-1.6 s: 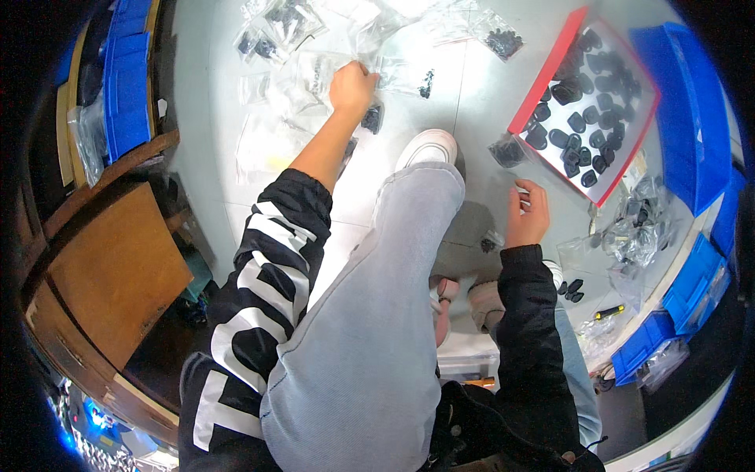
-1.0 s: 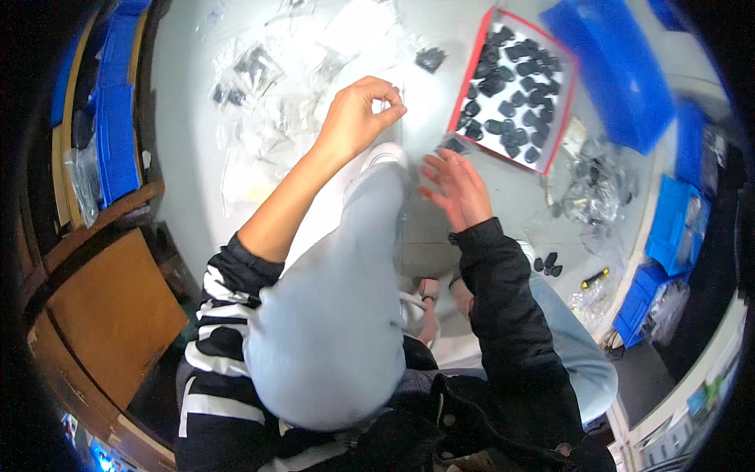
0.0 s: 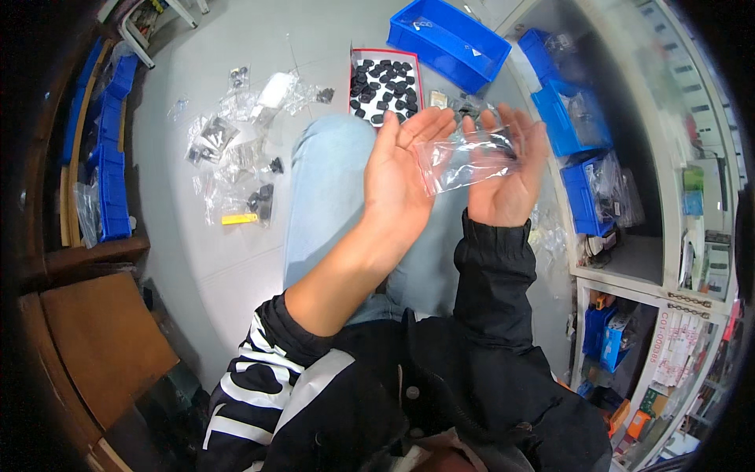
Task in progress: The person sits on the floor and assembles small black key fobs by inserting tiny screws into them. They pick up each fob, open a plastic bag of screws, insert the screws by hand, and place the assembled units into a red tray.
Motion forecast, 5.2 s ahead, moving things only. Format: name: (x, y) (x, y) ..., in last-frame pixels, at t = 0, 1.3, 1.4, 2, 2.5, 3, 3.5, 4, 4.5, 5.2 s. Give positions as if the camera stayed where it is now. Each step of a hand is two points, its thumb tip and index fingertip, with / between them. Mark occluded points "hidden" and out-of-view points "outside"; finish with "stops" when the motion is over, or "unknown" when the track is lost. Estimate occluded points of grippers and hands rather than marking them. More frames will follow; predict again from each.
clear zip bag for screws: (470, 159) (424, 153) (421, 153) (407, 159) (390, 139) stops
handful of tiny black screws: (501, 144) (370, 163) (368, 163) (300, 168) (292, 65) (328, 75) (399, 48) (413, 75) stops
left hand: (389, 112)/(435, 109) (347, 128)/(385, 97) (346, 129)/(382, 98) (278, 132)/(306, 111) (288, 44)/(320, 40) (324, 53)/(358, 55) (362, 15)/(430, 9) (382, 36)/(447, 47) (384, 36)/(448, 54) (384, 25)/(447, 46)
right hand: (541, 128)/(517, 112) (434, 178)/(421, 159) (433, 179)/(419, 160) (417, 177)/(402, 166) (402, 165)/(400, 160) (400, 176)/(396, 180) (460, 47)/(456, 38) (437, 60)/(437, 52) (434, 74)/(426, 61) (432, 65)/(427, 54)

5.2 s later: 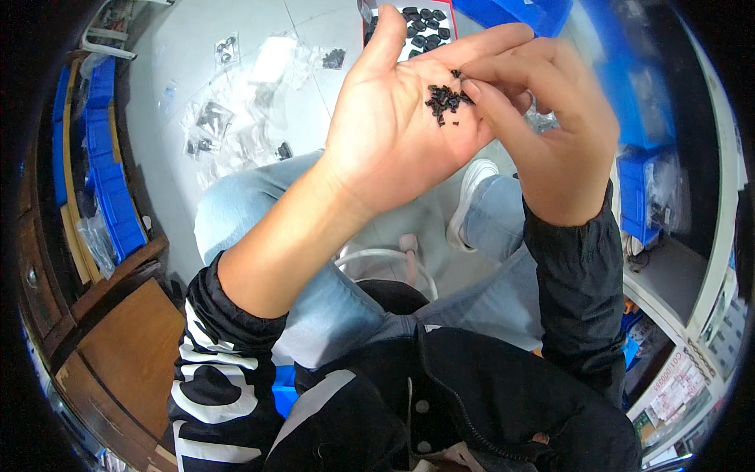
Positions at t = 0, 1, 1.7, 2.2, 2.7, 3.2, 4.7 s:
handful of tiny black screws: (445, 100) (434, 85) (428, 81) (425, 77) (407, 73) hidden hidden
single tiny black screw: hidden hidden hidden (422, 101) (488, 65) (510, 113) hidden
left hand: outside/(517, 42) (356, 0)/(503, 13) outside (342, 0)/outside (342, 6)/(458, 2) (349, 109)/(357, 126) (369, 117)/(364, 121)
right hand: (485, 95)/(478, 73) (463, 116)/(460, 93) (441, 122)/(441, 97) (445, 116)/(449, 101) (507, 60)/(474, 63) (526, 113)/(505, 109) (381, 131)/(384, 132)

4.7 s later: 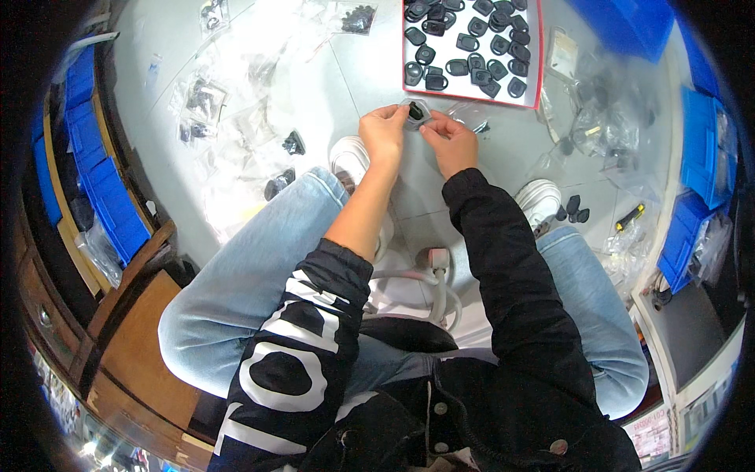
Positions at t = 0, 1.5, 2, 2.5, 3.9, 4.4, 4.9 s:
clear zip bag for screws: (470, 118) (459, 116) (462, 136) (501, 219) (419, 265) (423, 265) (428, 264)
small plastic bag of black parts: (415, 112) (404, 101) stops
left hand: (406, 106)/(400, 109) (394, 129)/(409, 138) (444, 120)/(443, 130) (482, 213)/(472, 190) (378, 235)/(410, 251) (390, 254)/(407, 241) (388, 271)/(415, 254)
right hand: (422, 129)/(425, 129) (452, 129)/(484, 105) (447, 153)/(488, 112) (453, 225)/(535, 187) (416, 267)/(423, 247) (414, 264)/(424, 243) (415, 267)/(432, 243)

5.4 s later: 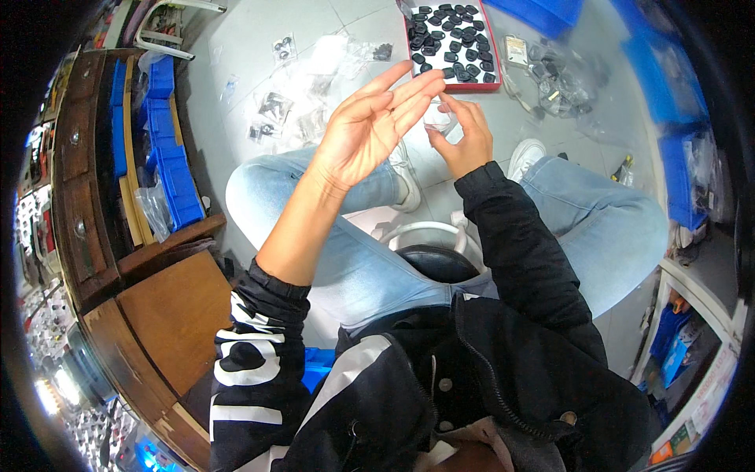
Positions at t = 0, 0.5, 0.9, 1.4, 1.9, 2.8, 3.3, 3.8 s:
clear zip bag for screws: (439, 119) (436, 123) (433, 123) (428, 137) (423, 137) (413, 143) (421, 134) (394, 138)
left hand: (391, 89)/(416, 70) (364, 70)/(420, 81) (367, 76)/(414, 96) (380, 83)/(414, 119) (390, 82)/(409, 121) (400, 90)/(406, 123) (373, 109)/(374, 109) (391, 116)/(386, 108)
right hand: (428, 131)/(441, 97) (425, 134)/(437, 100) (427, 135)/(433, 103) (422, 145)/(421, 112) (415, 147)/(417, 113) (399, 155)/(404, 117) (412, 143)/(419, 112) (427, 141)/(441, 115)

